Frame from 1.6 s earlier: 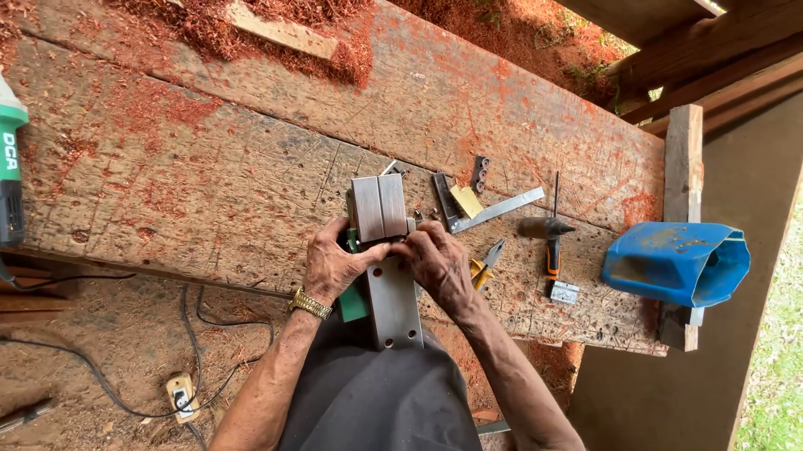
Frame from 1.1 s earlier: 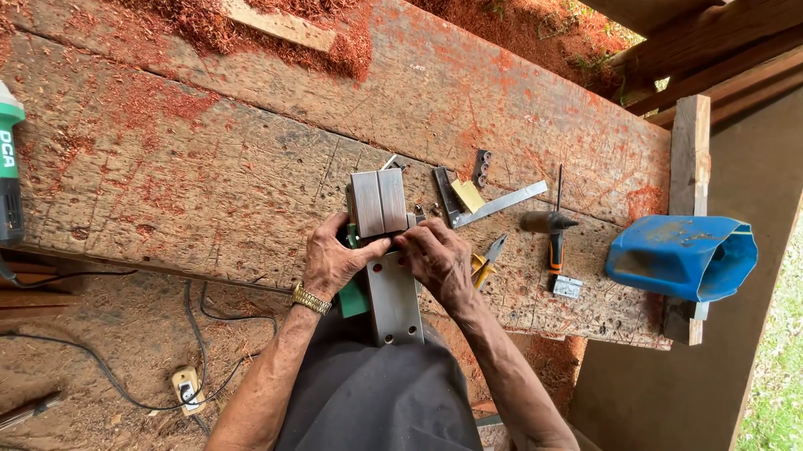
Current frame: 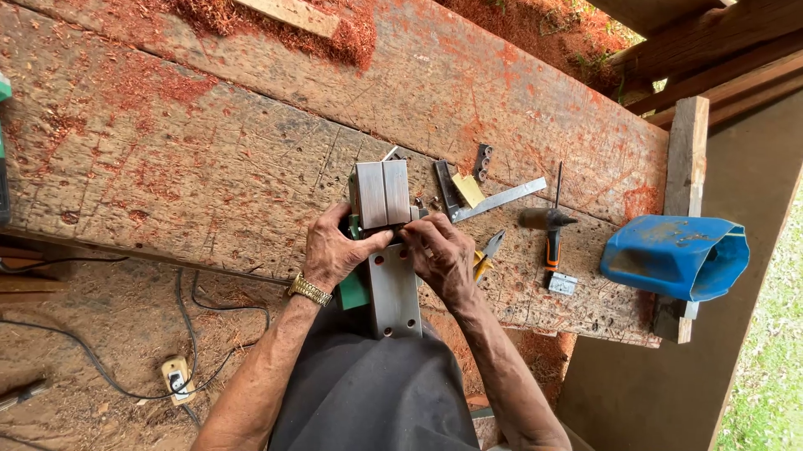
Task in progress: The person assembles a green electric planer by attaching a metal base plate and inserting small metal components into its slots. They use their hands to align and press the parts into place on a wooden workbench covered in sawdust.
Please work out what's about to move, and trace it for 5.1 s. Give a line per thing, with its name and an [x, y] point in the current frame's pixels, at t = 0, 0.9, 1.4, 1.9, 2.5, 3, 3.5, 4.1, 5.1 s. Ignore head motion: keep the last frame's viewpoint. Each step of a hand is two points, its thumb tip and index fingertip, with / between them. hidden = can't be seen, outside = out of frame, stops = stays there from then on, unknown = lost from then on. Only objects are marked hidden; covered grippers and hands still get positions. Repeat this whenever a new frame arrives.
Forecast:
small metal bolt: [419, 202] [419, 202] [419, 202] [434, 203] [371, 238] [349, 239] [344, 240] [352, 240] hidden
left hand: [387, 237]/[365, 213] [388, 239]/[363, 213] [386, 238]/[364, 209] [385, 232]/[366, 204] [360, 244]/[341, 208] stops
right hand: [404, 233]/[408, 227] [402, 234]/[410, 228] [456, 209]/[464, 203] [435, 207]/[439, 202] [380, 241]/[384, 229] [375, 248]/[365, 237] [368, 248]/[363, 236] [363, 250]/[381, 237] [365, 231]/[379, 231]

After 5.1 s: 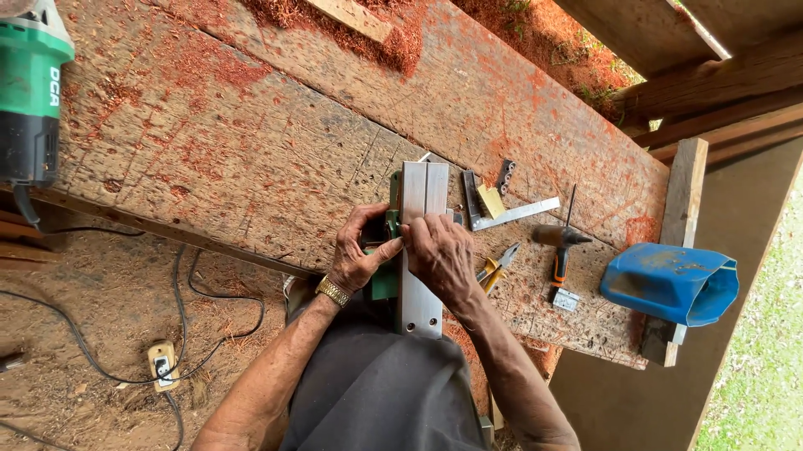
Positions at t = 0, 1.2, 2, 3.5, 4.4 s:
left hand: [402, 243]/[386, 207] [398, 234]/[389, 198] [397, 232]/[383, 197] [385, 237]/[372, 204] [389, 243]/[378, 209]
right hand: [404, 230]/[418, 231] [404, 225]/[415, 218] [399, 226]/[408, 215] [389, 225]/[399, 221] [404, 241]/[406, 229]

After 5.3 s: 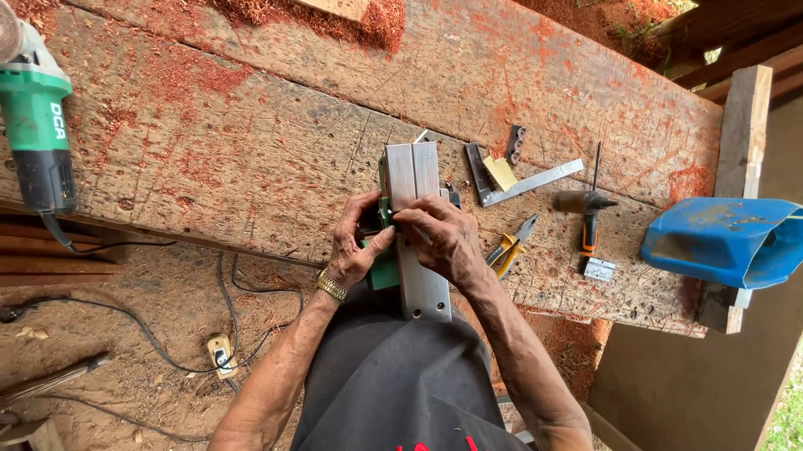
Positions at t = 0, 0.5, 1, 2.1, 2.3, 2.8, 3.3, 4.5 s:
green electric planer with metal base: [410, 228] [411, 229] [411, 225] [406, 212] [405, 209] [406, 209] [408, 213] [406, 219]
left hand: [393, 231]/[379, 195] [394, 230]/[379, 194] [394, 229]/[379, 193] [391, 212]/[373, 184] [386, 208]/[372, 182] stops
right hand: [400, 224]/[399, 213] [403, 225]/[409, 213] [409, 223]/[407, 212] [449, 195]/[446, 170] [447, 192]/[444, 168] [435, 197]/[443, 173] [440, 201]/[458, 171] [426, 209]/[435, 201]

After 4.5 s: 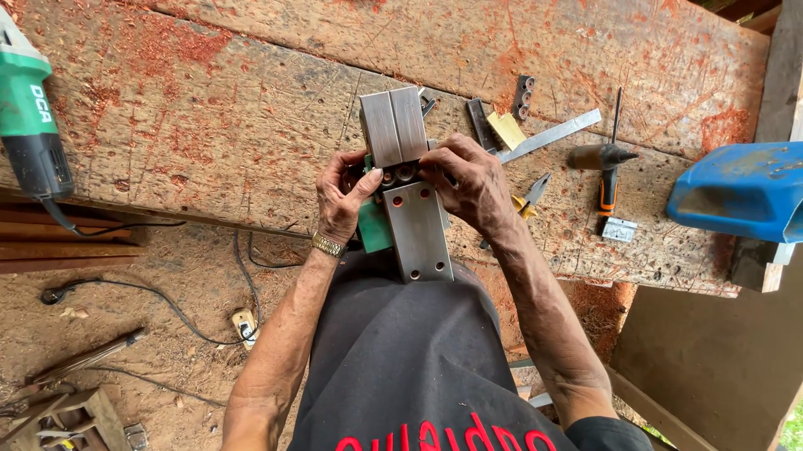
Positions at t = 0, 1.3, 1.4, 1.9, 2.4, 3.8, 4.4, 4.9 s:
green electric planer with metal base: [401, 184] [398, 184] [398, 187] [398, 186] [397, 184] [402, 180] [374, 181] [384, 179]
left hand: [377, 172]/[367, 157] [373, 174]/[365, 157] [374, 176]/[365, 159] [373, 182]/[364, 156] [374, 184]/[364, 156] [393, 177]/[382, 155] [390, 173]/[352, 152] [389, 166]/[346, 147]
right hand: [420, 172]/[428, 163] [416, 170]/[419, 165] [416, 173]/[417, 171] [387, 185]/[383, 175] [385, 183]/[385, 178] [424, 256]/[471, 193] [386, 256]/[408, 181] [452, 151]/[456, 143]

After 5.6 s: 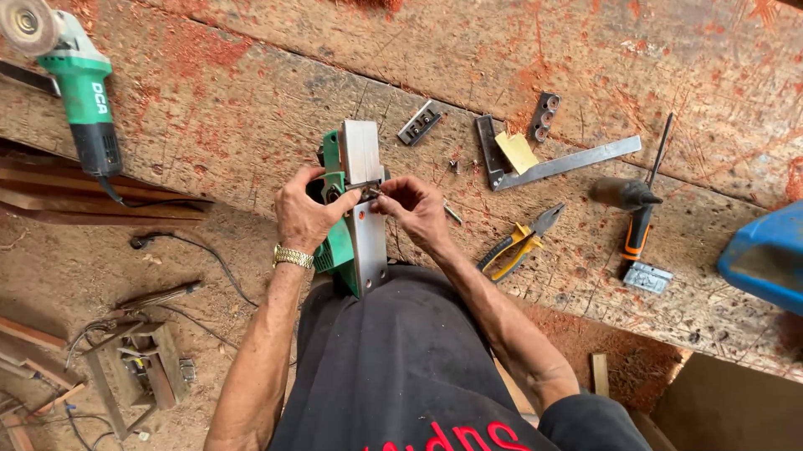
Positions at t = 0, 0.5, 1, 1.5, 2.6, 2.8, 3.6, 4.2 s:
right hand: [382, 200]/[382, 190] [375, 202]/[369, 193] [374, 202]/[370, 191] [370, 190]/[379, 200] [368, 202]/[374, 194] stops

